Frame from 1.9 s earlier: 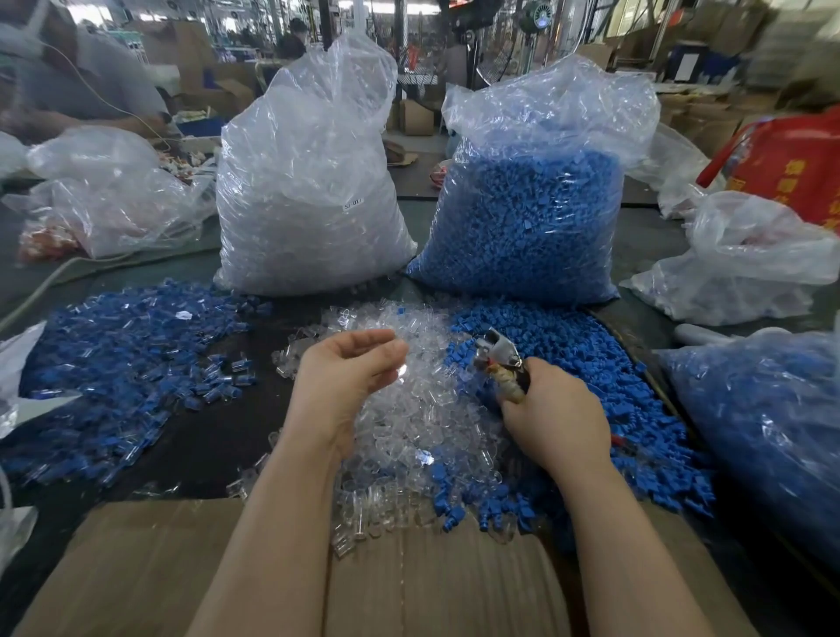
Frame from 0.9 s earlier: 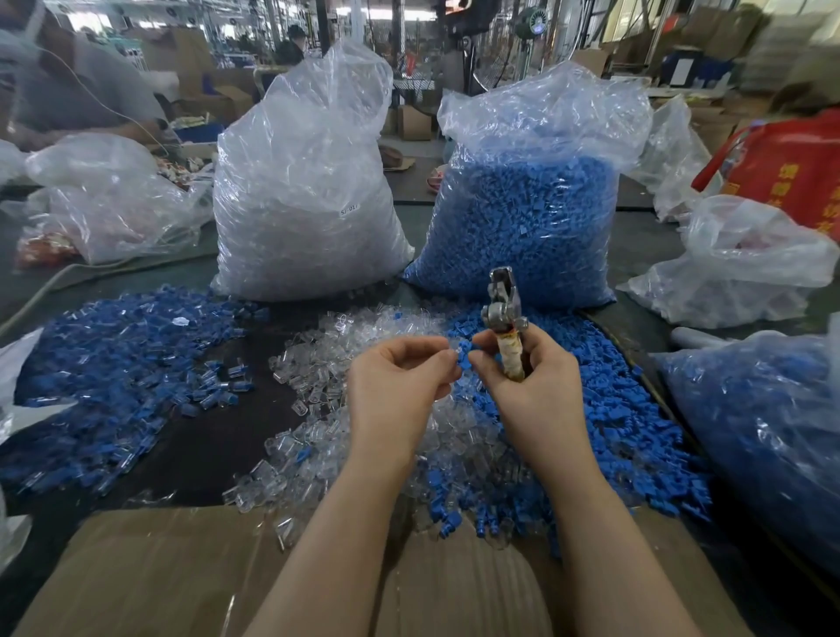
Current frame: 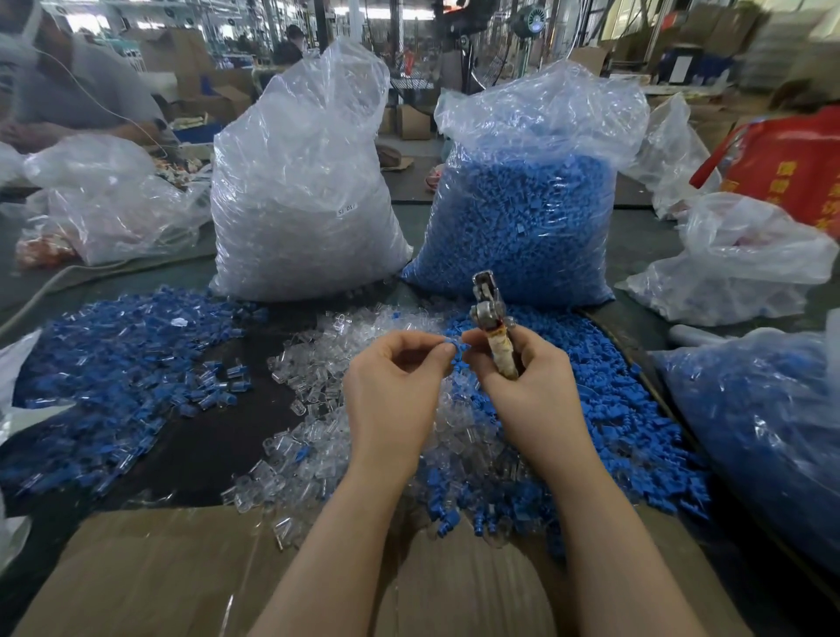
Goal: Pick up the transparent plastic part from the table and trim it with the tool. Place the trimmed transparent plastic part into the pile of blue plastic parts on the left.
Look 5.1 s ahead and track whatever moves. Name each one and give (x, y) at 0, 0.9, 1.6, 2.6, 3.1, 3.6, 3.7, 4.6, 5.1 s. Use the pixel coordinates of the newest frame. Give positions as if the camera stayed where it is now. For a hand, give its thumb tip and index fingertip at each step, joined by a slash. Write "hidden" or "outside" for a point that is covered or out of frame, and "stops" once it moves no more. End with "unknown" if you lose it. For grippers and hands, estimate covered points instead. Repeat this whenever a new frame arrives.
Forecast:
metal pliers with taped handle: (493, 322) (471, 354) (477, 350) (503, 372) (491, 384) (489, 381) (489, 384) (499, 323) (496, 323)
small transparent plastic part: (450, 341) (444, 336) (410, 324) hidden hidden hidden hidden hidden hidden
small transparent plastic part: hidden hidden hidden hidden (315, 403) (386, 350) (401, 353) (454, 347) (459, 345)
left hand: (448, 346)/(447, 342) (438, 338)/(439, 332) (402, 332)/(402, 325) (308, 392)/(307, 397) (306, 396)/(304, 402) (384, 357)/(387, 340) (397, 362)/(401, 347) (452, 354)/(445, 353) (456, 352)/(456, 346)
right hand: (468, 350)/(463, 342) (475, 395)/(460, 390) (479, 384)/(474, 382) (515, 396)/(525, 404) (502, 407)/(515, 405) (502, 407)/(515, 402) (504, 408)/(517, 410) (463, 347)/(473, 348) (462, 343)/(474, 351)

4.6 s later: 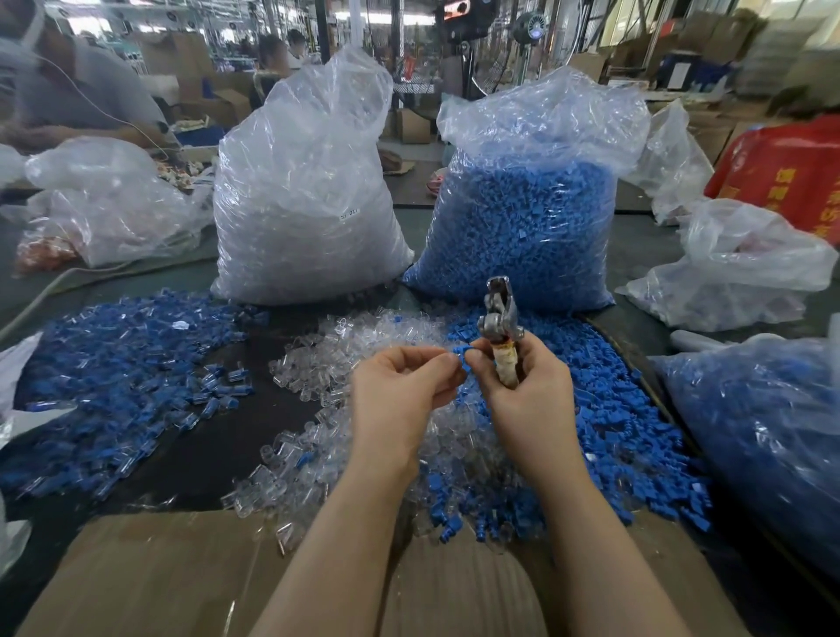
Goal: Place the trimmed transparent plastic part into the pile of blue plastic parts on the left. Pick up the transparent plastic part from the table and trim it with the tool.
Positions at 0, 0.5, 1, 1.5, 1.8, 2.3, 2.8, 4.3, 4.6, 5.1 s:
metal pliers with taped handle: (501, 328) (498, 329) (481, 340) (468, 359) (470, 363) (473, 359) (516, 368) (496, 389) (508, 366) (499, 341)
small transparent plastic part: (457, 352) (462, 350) (447, 350) (440, 341) (442, 343) (425, 336) hidden hidden hidden hidden
small transparent plastic part: hidden hidden hidden hidden hidden hidden hidden (333, 392) (374, 361) (453, 361)
left hand: (454, 359)/(448, 358) (458, 357)/(459, 351) (443, 353)/(440, 354) (435, 346)/(433, 343) (437, 349)/(436, 347) (415, 342)/(413, 335) (195, 396)/(202, 386) (333, 391)/(331, 385) (366, 368)/(370, 356) (444, 364)/(456, 355)
right hand: (465, 352)/(475, 353) (465, 348)/(476, 356) (463, 372)/(459, 366) (456, 393)/(456, 387) (470, 403)/(457, 399) (470, 392)/(466, 391) (517, 386)/(531, 402) (503, 411)/(515, 410) (516, 388)/(524, 395) (470, 372)/(475, 362)

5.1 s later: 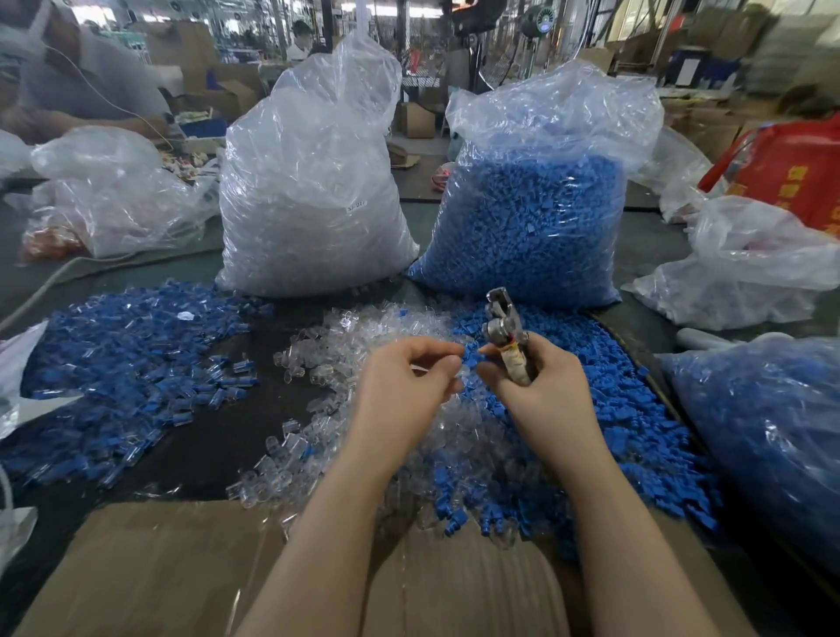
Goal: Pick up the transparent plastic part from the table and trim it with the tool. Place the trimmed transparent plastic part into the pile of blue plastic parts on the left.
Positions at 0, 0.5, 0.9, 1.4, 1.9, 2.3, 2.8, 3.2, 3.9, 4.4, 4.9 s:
metal pliers with taped handle: (508, 335) (499, 337) (519, 325) (517, 324) (511, 323) (507, 331) (485, 354) (484, 354) (522, 353) (515, 373) (502, 388)
small transparent plastic part: (462, 355) (466, 361) (456, 344) (470, 342) (476, 340) (457, 334) (459, 336) (460, 337) (239, 356) hidden hidden
left hand: (452, 357)/(465, 348) (465, 366)/(471, 354) (447, 351)/(450, 345) (472, 351)/(467, 343) (476, 349)/(475, 335) (454, 343)/(454, 334) (454, 342)/(454, 332) (455, 344)/(455, 334) (245, 360)/(245, 353) (270, 361)/(268, 351) (323, 407)/(323, 410)
right hand: (478, 366)/(483, 356) (467, 360)/(474, 360) (486, 345)/(490, 347) (482, 342)/(489, 343) (481, 342)/(489, 351) (482, 358)/(479, 354) (473, 382)/(472, 377) (487, 388)/(476, 386) (515, 370)/(528, 385) (523, 394)/(534, 401) (512, 411)/(525, 411)

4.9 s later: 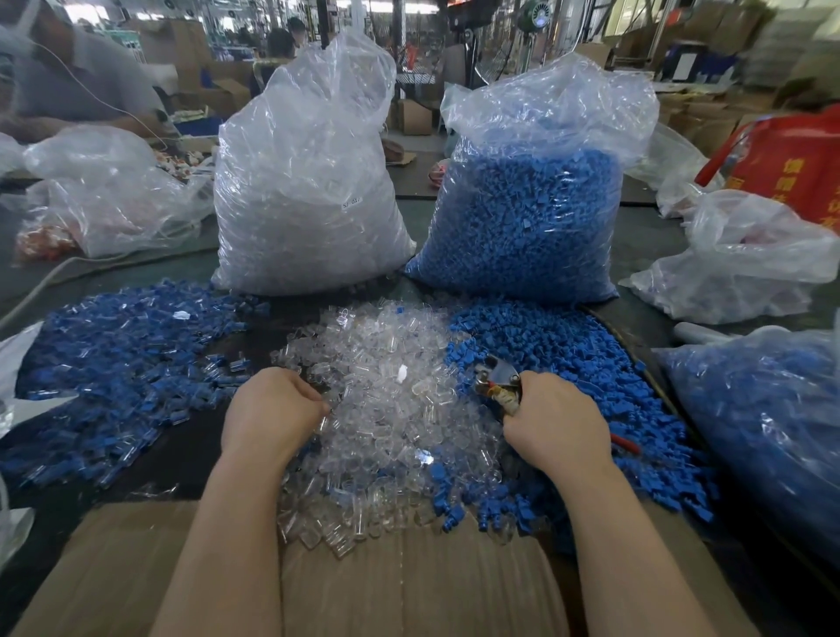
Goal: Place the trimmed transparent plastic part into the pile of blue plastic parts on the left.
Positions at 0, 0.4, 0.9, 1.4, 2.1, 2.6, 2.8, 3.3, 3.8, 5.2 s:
metal pliers with taped handle: (499, 384) (496, 383) (500, 374) (493, 384) (499, 375) (506, 324) (503, 320) (499, 320) (503, 322) (494, 346)
small transparent plastic part: (327, 408) (381, 346) (456, 354) (453, 354) (453, 352) (451, 345) (456, 343) (468, 353) (458, 345) (390, 317)
left hand: (320, 405)/(319, 407) (380, 345)/(379, 343) (452, 363)/(451, 349) (450, 362)/(448, 349) (449, 362)/(445, 348) (453, 353)/(448, 338) (458, 350)/(453, 337) (467, 356)/(474, 338) (458, 354)/(455, 343) (386, 332)/(379, 319)
right hand: (509, 407)/(522, 406) (509, 410)/(523, 408) (507, 392)/(526, 396) (511, 408)/(522, 410) (509, 396)/(523, 403) (481, 358)/(488, 361) (477, 358)/(485, 358) (475, 355)/(481, 360) (482, 348)/(485, 352) (484, 369)/(486, 371)

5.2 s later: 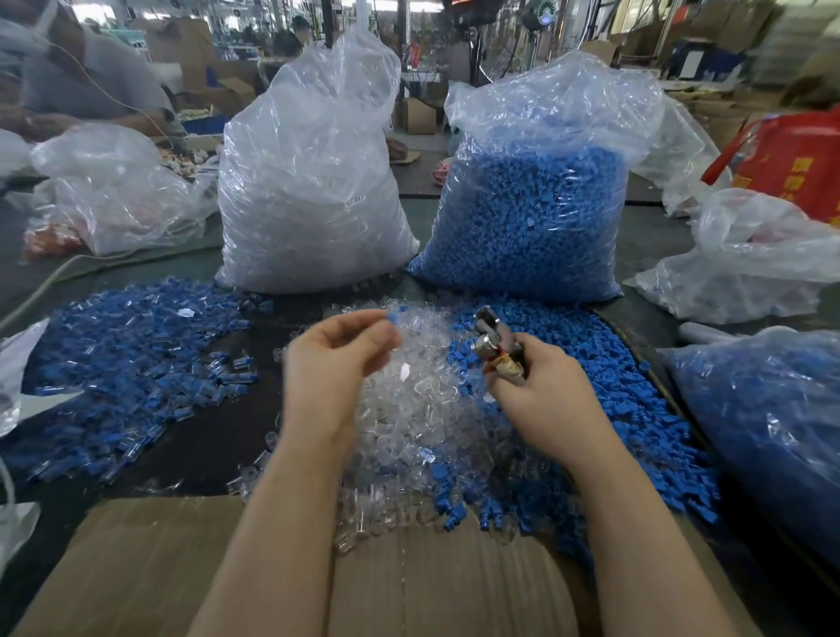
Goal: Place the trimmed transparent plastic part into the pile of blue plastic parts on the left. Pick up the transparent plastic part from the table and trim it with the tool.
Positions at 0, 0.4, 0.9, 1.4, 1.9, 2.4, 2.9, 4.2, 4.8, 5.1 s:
metal pliers with taped handle: (497, 347) (531, 367) (533, 369) (505, 386) (516, 357) (509, 325) (505, 321) (484, 347) (482, 352) (479, 353)
small transparent plastic part: hidden hidden (296, 419) (338, 381) (389, 347) (439, 343) (460, 338) (457, 329) (456, 335) (453, 337)
left hand: (388, 331)/(382, 318) (218, 383)/(212, 372) (295, 414)/(285, 417) (330, 379)/(336, 384) (390, 354)/(386, 343) (440, 351)/(432, 339) (463, 349)/(460, 345) (453, 337)/(452, 335) (453, 343)/(449, 339) (445, 344)/(446, 340)
right hand: (487, 370)/(489, 371) (531, 386)/(543, 392) (535, 393)/(549, 394) (514, 411)/(525, 414) (509, 378)/(531, 386) (476, 345)/(480, 347) (471, 338)/(484, 340) (470, 375)/(472, 373) (472, 380)/(472, 383) (471, 380)/(473, 385)

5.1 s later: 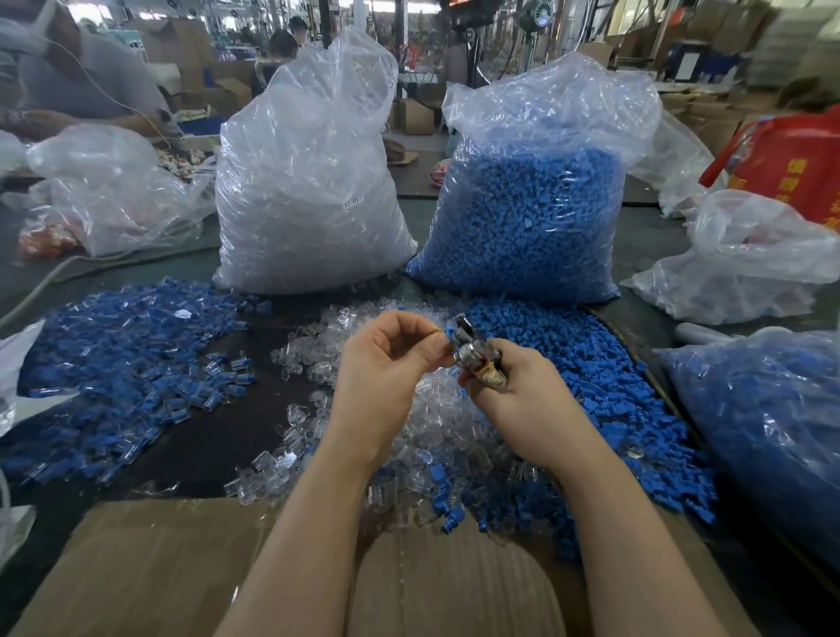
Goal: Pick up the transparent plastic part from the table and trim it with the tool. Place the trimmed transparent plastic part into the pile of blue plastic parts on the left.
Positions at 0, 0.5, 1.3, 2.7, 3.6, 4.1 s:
metal pliers with taped handle: (476, 352) (490, 354) (470, 356) (507, 368) (523, 293) (510, 293)
small transparent plastic part: (450, 336) (231, 385) hidden hidden hidden hidden
small transparent plastic part: hidden hidden hidden (337, 377) (479, 379) (440, 350)
left hand: (442, 343)/(443, 339) (221, 381)/(216, 385) (462, 347)/(457, 360) (344, 383)/(347, 362) (489, 381)/(476, 366) (439, 353)/(437, 348)
right hand: (469, 380)/(471, 385) (481, 377)/(490, 383) (463, 386)/(474, 368) (529, 403)/(533, 402) (476, 342)/(485, 332) (469, 344)/(480, 331)

